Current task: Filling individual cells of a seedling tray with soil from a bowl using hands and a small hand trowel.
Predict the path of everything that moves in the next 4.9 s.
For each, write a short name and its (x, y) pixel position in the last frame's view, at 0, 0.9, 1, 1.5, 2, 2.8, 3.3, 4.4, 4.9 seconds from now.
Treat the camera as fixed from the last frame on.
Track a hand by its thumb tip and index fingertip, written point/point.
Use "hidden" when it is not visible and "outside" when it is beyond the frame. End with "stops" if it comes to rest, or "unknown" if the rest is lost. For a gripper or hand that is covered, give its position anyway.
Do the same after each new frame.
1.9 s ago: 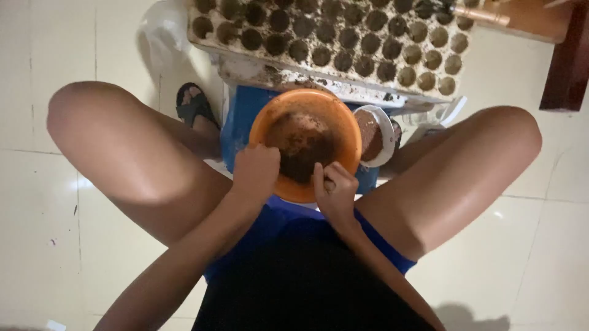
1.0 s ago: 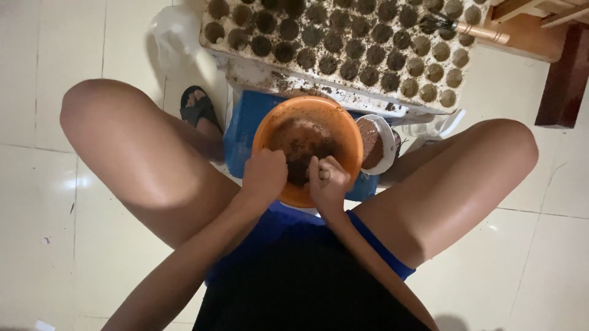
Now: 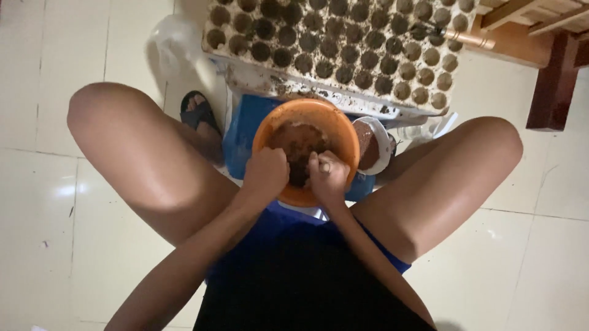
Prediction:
wide black mini trowel with orange handle: (283, 161) (286, 161) (286, 159) (291, 141) (312, 117) hidden hidden hidden hidden
narrow mini trowel with pale wooden handle: (319, 165) (330, 164) (332, 163) (344, 153) (366, 122) outside outside outside outside
left hand: (283, 161)/(277, 173) (287, 159)/(279, 174) (286, 158)/(276, 172) (293, 144)/(278, 158) (307, 108)/(293, 124) outside outside outside outside
right hand: (312, 153)/(316, 175) (327, 151)/(321, 176) (328, 150)/(320, 169) (351, 138)/(342, 165) (387, 100)/(368, 117) outside outside outside outside

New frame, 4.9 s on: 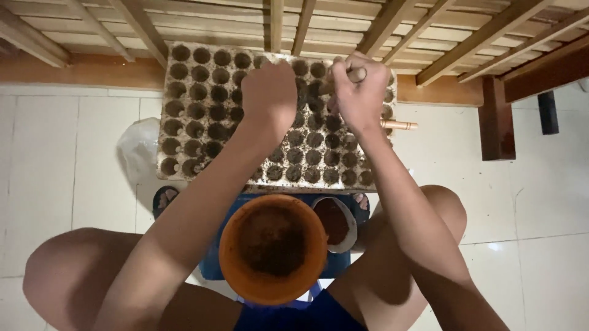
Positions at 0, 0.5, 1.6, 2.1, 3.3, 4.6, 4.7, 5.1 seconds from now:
wide black mini trowel with orange handle: hidden hidden hidden (289, 86) (280, 81) (188, 138) (186, 134) (182, 134)
narrow mini trowel with pale wooden handle: (335, 85) (332, 82) (333, 83) (328, 79) (339, 110) (311, 137) (308, 141) (311, 148)
left hand: (274, 88)/(281, 99) (285, 76)/(287, 81) (282, 76)/(283, 82) (273, 96)/(283, 100) (284, 77)/(263, 74) (171, 137)/(177, 139) (168, 137)/(173, 136) (160, 136)/(168, 135)
right hand: (341, 65)/(339, 91) (334, 67)/(335, 89) (333, 66)/(333, 86) (327, 57)/(334, 80) (360, 91)/(352, 111) (333, 127)/(328, 143) (330, 132)/(326, 149) (323, 141)/(318, 155)

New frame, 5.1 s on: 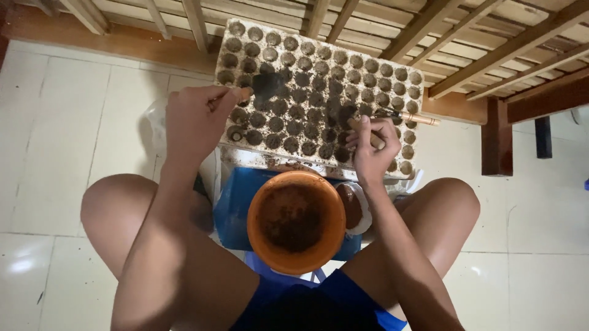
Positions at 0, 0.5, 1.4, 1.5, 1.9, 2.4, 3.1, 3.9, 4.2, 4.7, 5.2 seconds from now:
wide black mini trowel with orange handle: (250, 91) (249, 95) (254, 101) (254, 101) (262, 115) (284, 223) (281, 250) (288, 245) (286, 247) (284, 245) (292, 241)
narrow mini trowel with pale wooden handle: (355, 122) (354, 124) (355, 117) (356, 118) (358, 122) (334, 235) (325, 242) (335, 235) (339, 237) (320, 241) (320, 239)
left hand: (234, 89)/(236, 92) (235, 91)/(237, 99) (244, 94)/(242, 102) (243, 96)/(241, 104) (258, 112)/(248, 124) (282, 224)/(275, 223) (283, 247)/(273, 259) (289, 251)/(275, 266) (289, 250)/(278, 267) (287, 246)/(280, 263) (292, 246)/(289, 253)
right hand: (368, 117)/(361, 130) (367, 118)/(360, 130) (370, 101)/(364, 121) (374, 100)/(366, 121) (377, 104)/(375, 127) (337, 231)/(338, 243) (323, 241)/(325, 246) (338, 232)/(337, 242) (342, 235)/(339, 241) (319, 238)/(319, 245) (321, 237)/(320, 243)

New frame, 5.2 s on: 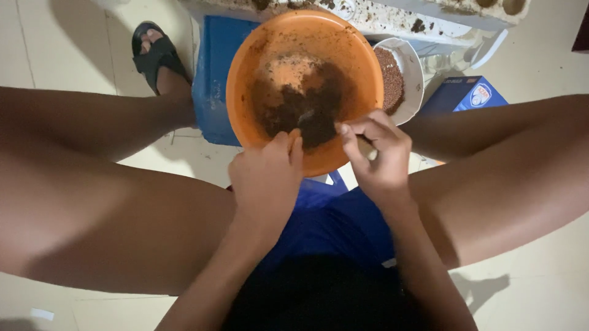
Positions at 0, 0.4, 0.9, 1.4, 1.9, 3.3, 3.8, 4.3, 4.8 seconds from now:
wide black mini trowel with orange handle: (295, 132) (291, 134) (279, 136) (272, 135) (282, 133) (286, 131) (280, 133) (278, 137) (271, 133)
narrow mini trowel with pale wooden handle: (340, 128) (341, 129) (338, 126) (352, 120) (340, 127) (353, 119) (346, 122) (335, 134) (336, 127)
left hand: (296, 139)/(291, 149) (291, 140)/(279, 155) (280, 140)/(266, 163) (272, 141)/(255, 171) (283, 141)/(277, 145) (288, 140)/(278, 153) (282, 140)/(271, 158) (281, 140)/(270, 162) (265, 142)/(264, 166)
right hand: (342, 125)/(340, 135) (344, 125)/(346, 135) (340, 124)/(339, 132) (359, 112)/(357, 126) (340, 122)/(344, 131) (359, 113)/(357, 125) (351, 115)/(351, 128) (331, 130)/(335, 136) (333, 123)/(335, 131)

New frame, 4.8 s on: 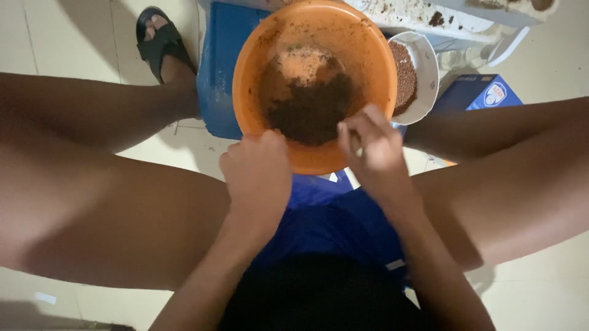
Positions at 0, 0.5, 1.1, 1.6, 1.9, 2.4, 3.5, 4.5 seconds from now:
wide black mini trowel with orange handle: (277, 132) (270, 135) (267, 113) (269, 103) (292, 105) (287, 102) (270, 122) (269, 119)
narrow mini trowel with pale wooden handle: (344, 129) (360, 123) (373, 109) (373, 97) (333, 115) (332, 112) (326, 132) (329, 127)
left hand: (271, 141)/(269, 166) (266, 140)/(252, 157) (264, 114)/(244, 130) (268, 109)/(251, 132) (298, 110)/(285, 130) (287, 111)/(280, 129) (267, 138)/(266, 153) (277, 128)/(263, 150)
right hand: (342, 124)/(343, 132) (366, 123)/(366, 131) (385, 98)/(383, 106) (377, 90)/(373, 103) (331, 103)/(333, 115) (325, 108)/(326, 114) (318, 124)/(321, 133) (330, 123)/(324, 133)

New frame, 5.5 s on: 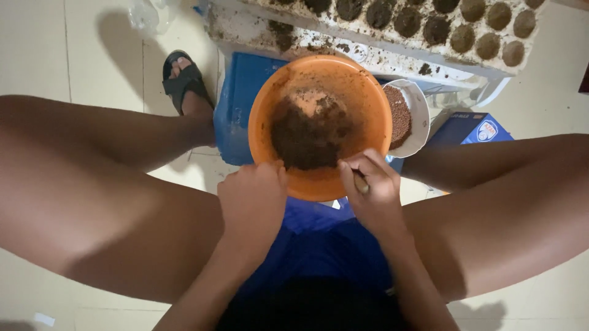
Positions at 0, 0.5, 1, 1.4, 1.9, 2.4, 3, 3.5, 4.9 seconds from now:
wide black mini trowel with orange handle: (281, 164) (281, 153) (285, 159) (286, 158) (292, 153) (286, 162) (290, 161) (293, 161) (309, 140)
narrow mini trowel with pale wooden handle: (344, 165) (328, 174) (326, 176) (327, 175) (344, 175) (328, 182) (332, 183) (339, 176) (367, 168)
left hand: (283, 167)/(270, 194) (278, 160)/(274, 183) (274, 151)/(276, 175) (287, 152)/(278, 175) (296, 150)/(282, 179) (289, 161)/(277, 186) (286, 169)/(283, 191) (292, 164)/(286, 189) (310, 141)/(291, 174)
right hand: (344, 161)/(344, 174) (325, 168)/(325, 179) (322, 167)/(320, 180) (323, 165)/(320, 182) (342, 169)/(339, 186) (325, 181)/(326, 188) (326, 174)/(328, 183) (339, 163)/(333, 175) (361, 162)/(359, 173)

